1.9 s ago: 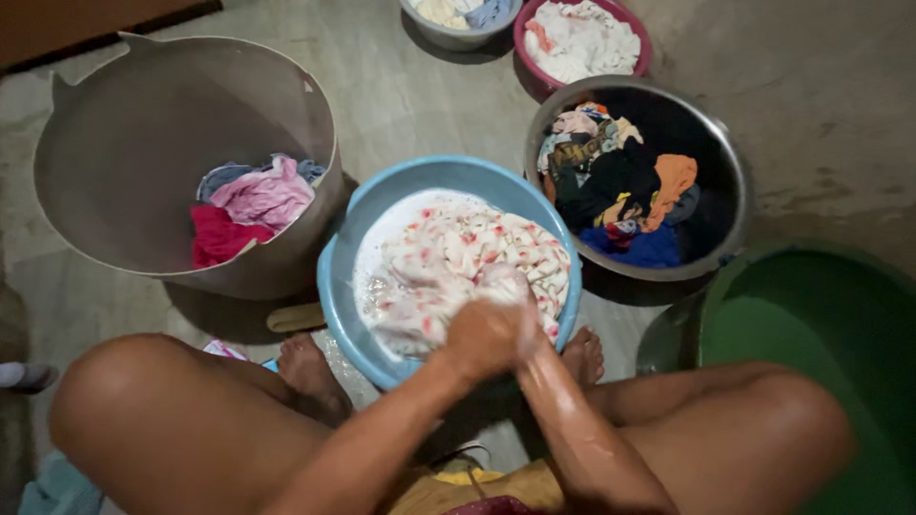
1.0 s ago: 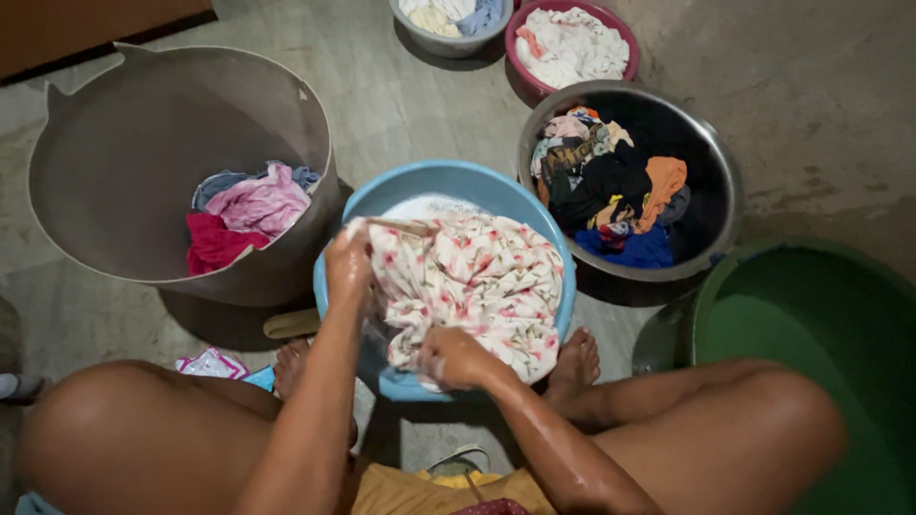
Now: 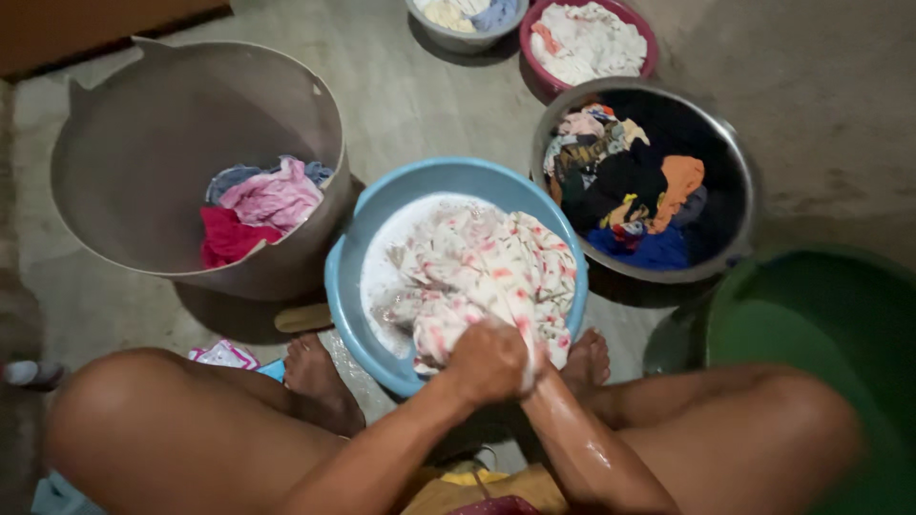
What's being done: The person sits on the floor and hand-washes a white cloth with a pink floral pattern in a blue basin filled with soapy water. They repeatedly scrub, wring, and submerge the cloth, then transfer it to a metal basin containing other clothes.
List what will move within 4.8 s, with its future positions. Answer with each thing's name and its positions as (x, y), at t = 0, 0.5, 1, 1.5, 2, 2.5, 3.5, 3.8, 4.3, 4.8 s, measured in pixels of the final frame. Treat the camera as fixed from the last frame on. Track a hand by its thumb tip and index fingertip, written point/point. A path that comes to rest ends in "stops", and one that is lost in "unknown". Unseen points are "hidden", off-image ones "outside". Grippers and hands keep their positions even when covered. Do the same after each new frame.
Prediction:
white cloth with pink floral pattern: (482, 289) (463, 289) (471, 291) (472, 298) (478, 283) (458, 294) (460, 291) (456, 285) (461, 285) (469, 295)
left hand: (517, 337)/(498, 337) (299, 214)/(319, 217) (465, 282)/(475, 280) (369, 215)/(378, 222) (509, 335)/(498, 327) (363, 228)/(367, 239) (393, 224)/(408, 234) (527, 342)/(523, 338) (526, 343)/(515, 340) (481, 307)/(478, 278)
right hand: (485, 284)/(464, 285) (519, 268)/(505, 286) (491, 288)/(488, 265) (520, 256)/(504, 263) (520, 264)/(510, 281) (522, 253)/(515, 246) (476, 304)/(472, 269) (540, 249)/(507, 239) (501, 273)/(481, 274) (493, 271)/(488, 280)

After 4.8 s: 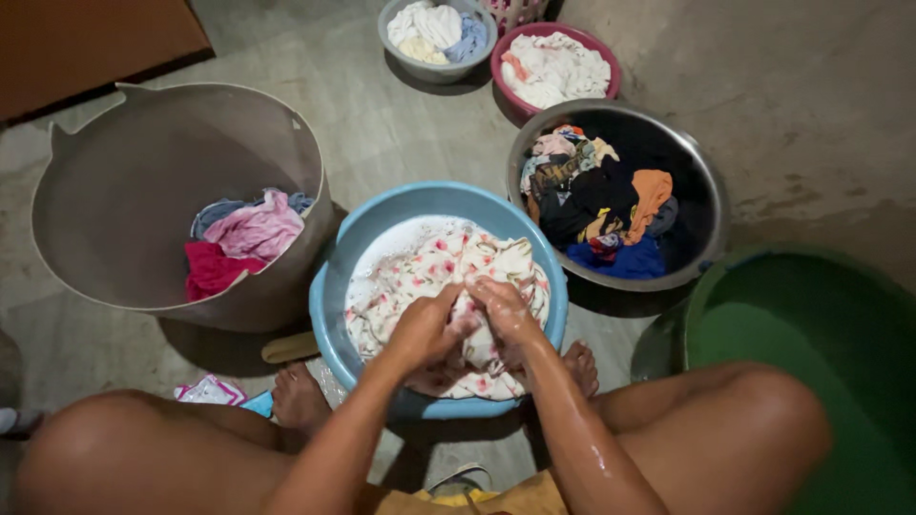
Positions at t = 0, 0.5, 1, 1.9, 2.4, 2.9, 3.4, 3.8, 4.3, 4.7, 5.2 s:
white cloth with pink floral pattern: (452, 306) (445, 300) (437, 302) (450, 304) (466, 302) (445, 300) (457, 302) (443, 302) (448, 294) (447, 290) (452, 284)
left hand: (464, 317)/(460, 289) (403, 250)/(408, 244) (482, 303)/(489, 308) (428, 298)/(417, 287) (423, 278)/(418, 275) (326, 224)/(337, 224) (517, 340)/(499, 340) (476, 327)/(467, 328) (412, 340)/(390, 307) (403, 266)/(416, 247) (434, 282)/(427, 249)
right hand: (475, 282)/(470, 291) (477, 303)/(478, 277) (529, 246)/(493, 239) (545, 262)/(544, 271) (483, 311)/(496, 280) (553, 255)/(512, 225) (501, 282)/(484, 289) (490, 282)/(475, 291) (497, 328)/(524, 276) (497, 313)/(503, 267) (486, 311)/(499, 255)

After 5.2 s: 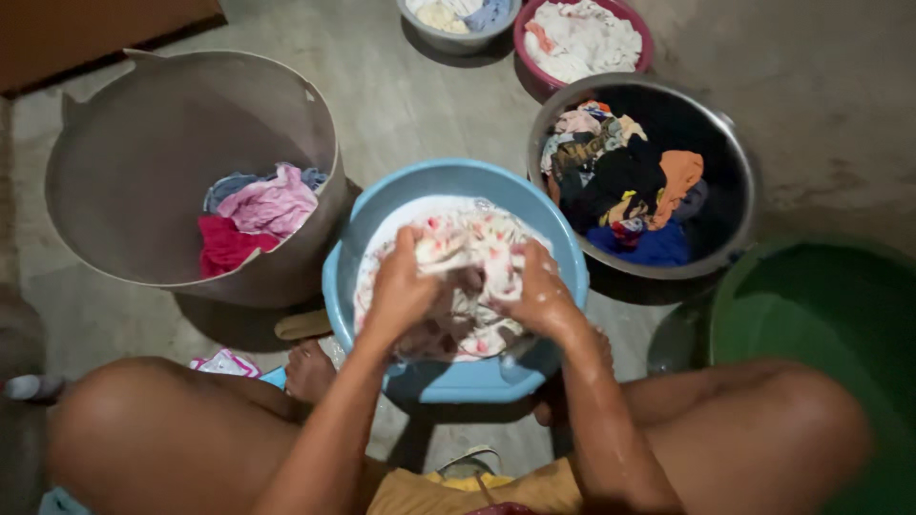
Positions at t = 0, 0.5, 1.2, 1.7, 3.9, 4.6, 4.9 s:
white cloth with pink floral pattern: (459, 276) (456, 285) (449, 285) (461, 282) (455, 291) (442, 282) (451, 287)
left hand: (441, 275)/(434, 240) (425, 298)/(408, 281) (326, 245)/(337, 240) (468, 289)/(483, 287) (506, 336)/(498, 321) (303, 215)/(323, 228) (341, 230)/(331, 217)
right hand: (495, 302)/(508, 245) (509, 292)/(517, 290) (555, 262)/(561, 265) (470, 287)/(468, 282) (488, 278)/(466, 283) (525, 261)/(516, 263) (558, 259)/(570, 258)

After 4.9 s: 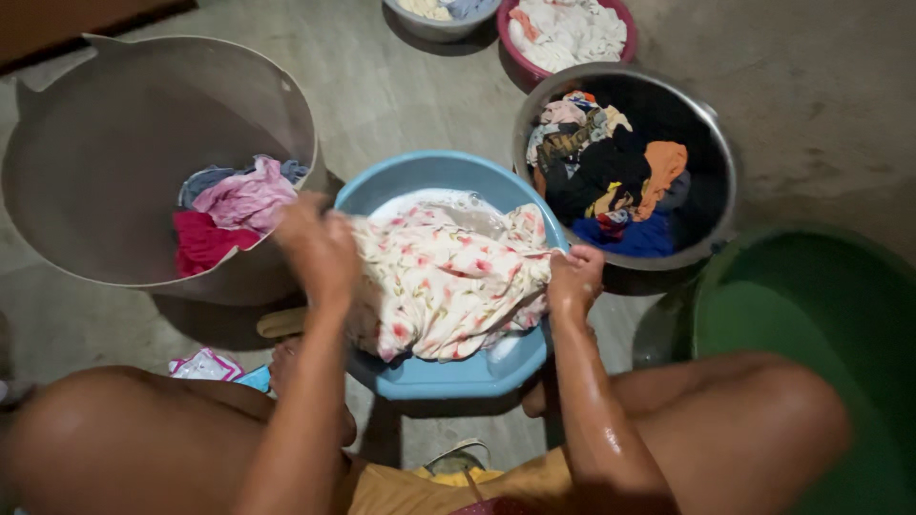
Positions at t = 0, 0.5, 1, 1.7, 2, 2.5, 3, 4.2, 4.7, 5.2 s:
left hand: (332, 220)/(321, 207) (452, 329)/(446, 316) (361, 208)/(370, 210) (414, 257)/(424, 246) (519, 325)/(519, 322) (463, 293)/(448, 291) (424, 301)/(423, 294) (500, 339)/(491, 333) (394, 261)/(377, 254) (362, 255)/(379, 252)
right hand: (555, 251)/(567, 249) (500, 271)/(521, 248) (476, 288)/(489, 269) (560, 233)/(513, 223) (491, 256)/(448, 272) (497, 284)/(518, 278) (474, 293)/(481, 297) (486, 275)/(461, 282) (548, 258)/(544, 265) (493, 304)/(496, 304)

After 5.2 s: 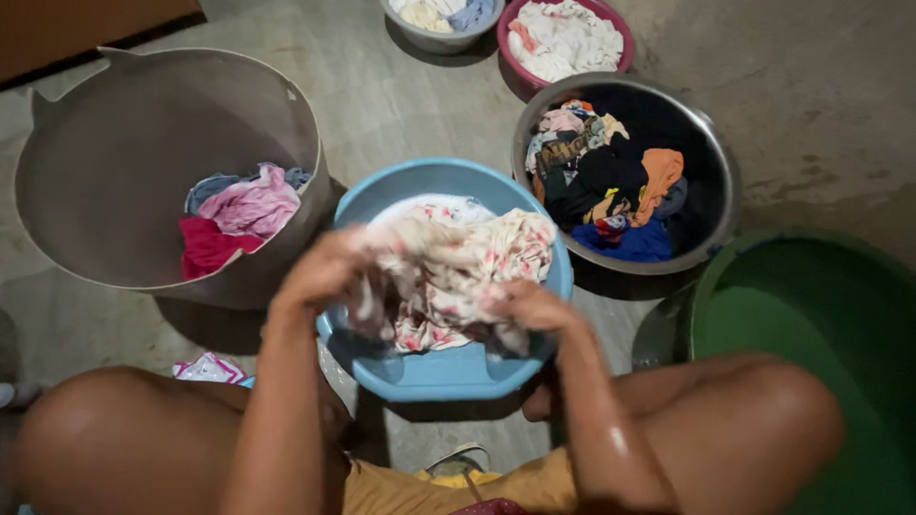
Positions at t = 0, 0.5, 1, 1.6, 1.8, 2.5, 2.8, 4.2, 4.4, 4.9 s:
white cloth with pink floral pattern: (449, 276) (453, 282) (446, 285) (454, 279) (453, 278) (451, 283) (451, 279) (456, 283) (457, 285) (466, 286)
left hand: (363, 256)/(380, 254) (519, 337)/(503, 338) (481, 334)/(470, 331) (432, 318)/(413, 315) (409, 304)/(400, 298) (543, 365)/(516, 370) (413, 257)/(416, 267) (493, 322)/(482, 297) (503, 339)/(497, 323) (412, 247)/(411, 235)
right hand: (493, 305)/(495, 305) (520, 251)/(481, 257) (474, 287)/(456, 302) (520, 262)/(521, 274) (488, 346)/(498, 359) (480, 284)/(451, 286) (503, 266)/(477, 261) (496, 263)/(458, 269) (479, 279)/(449, 284) (450, 279)/(425, 276)

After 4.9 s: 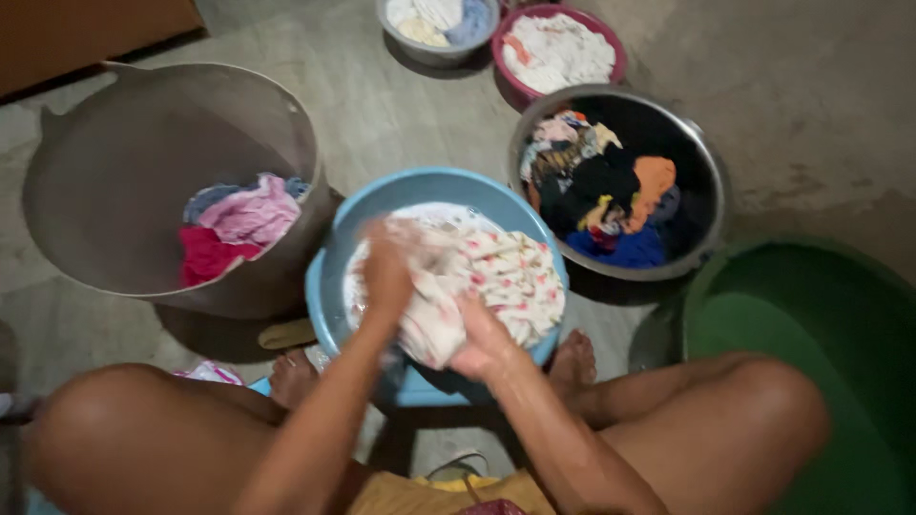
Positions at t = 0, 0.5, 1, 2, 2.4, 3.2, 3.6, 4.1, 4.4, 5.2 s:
white cloth with pink floral pattern: (461, 286) (439, 269) (440, 266) (439, 267) (442, 273) (444, 275) (413, 262) (438, 279) (438, 273) (442, 269)
left hand: (407, 249)/(406, 236) (414, 319)/(401, 300) (402, 333)/(397, 329) (362, 257)/(374, 254) (506, 365)/(501, 347) (415, 263)/(441, 273) (317, 209)/(343, 195) (525, 367)/(506, 347) (487, 321)/(470, 323) (438, 313)/(448, 303)
right hand: (445, 279)/(421, 276) (490, 280)/(489, 283) (480, 289)/(474, 282) (509, 248)/(490, 239) (472, 279)/(441, 293) (483, 268)/(473, 259) (469, 314)/(445, 286) (523, 244)/(493, 239) (465, 284)/(444, 291) (473, 305)/(474, 306)

